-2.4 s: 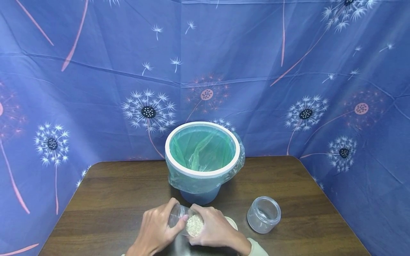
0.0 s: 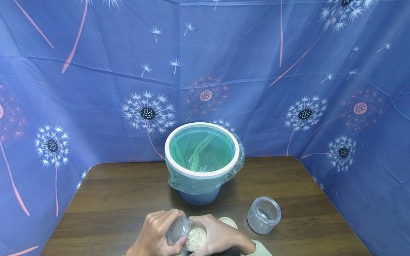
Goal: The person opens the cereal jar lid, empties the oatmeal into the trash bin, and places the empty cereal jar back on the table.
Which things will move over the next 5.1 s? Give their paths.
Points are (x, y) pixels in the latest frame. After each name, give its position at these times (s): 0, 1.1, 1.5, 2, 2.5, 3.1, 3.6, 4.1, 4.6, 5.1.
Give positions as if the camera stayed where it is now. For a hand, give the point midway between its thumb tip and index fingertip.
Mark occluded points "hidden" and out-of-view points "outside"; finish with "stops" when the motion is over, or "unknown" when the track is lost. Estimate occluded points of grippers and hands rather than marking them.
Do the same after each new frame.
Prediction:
small clear plastic cereal jar: (193, 235) (190, 228) (190, 224) (191, 224) (192, 224) (196, 228) (195, 227) (195, 227) (197, 228) (204, 225)
clear round jar lid: (177, 230) (174, 222) (174, 219) (175, 218) (178, 220) (182, 225) (180, 223) (179, 224) (167, 217) (166, 224)
left hand: (188, 230) (182, 219) (181, 216) (182, 217) (191, 217) (191, 227) (188, 224) (186, 222) (179, 212) (174, 226)
right hand: (190, 249) (188, 238) (190, 232) (191, 232) (192, 236) (192, 241) (196, 242) (196, 241) (200, 242) (207, 239)

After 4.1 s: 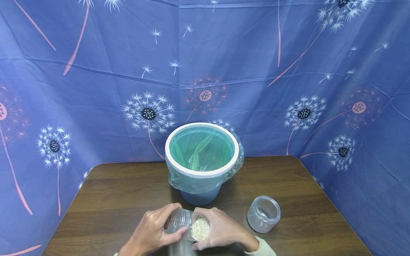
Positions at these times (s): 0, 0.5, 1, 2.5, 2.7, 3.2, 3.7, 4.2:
small clear plastic cereal jar: (195, 225) (197, 226) (204, 224) (216, 214) (217, 212) (222, 207) (237, 192) (250, 169)
clear round jar lid: (179, 222) (167, 215) (166, 223) (161, 229) (160, 229) (160, 229) stops
left hand: (186, 220) (179, 210) (174, 224) (168, 232) (167, 233) (169, 230) (167, 224) (156, 187)
right hand: (196, 240) (200, 240) (207, 237) (214, 225) (213, 222) (219, 216) (235, 202) (250, 176)

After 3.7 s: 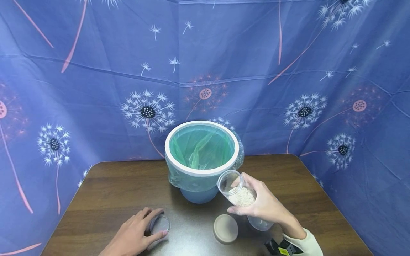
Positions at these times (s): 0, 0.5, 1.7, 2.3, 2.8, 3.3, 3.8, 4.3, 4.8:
small clear plastic cereal jar: (237, 191) (251, 168) (247, 150) (243, 144) (238, 141) (235, 140) (233, 139) stops
left hand: (168, 223) (156, 186) (167, 141) (174, 140) stops
right hand: (235, 201) (250, 175) (255, 155) (250, 146) (247, 141) (244, 139) (241, 138) stops

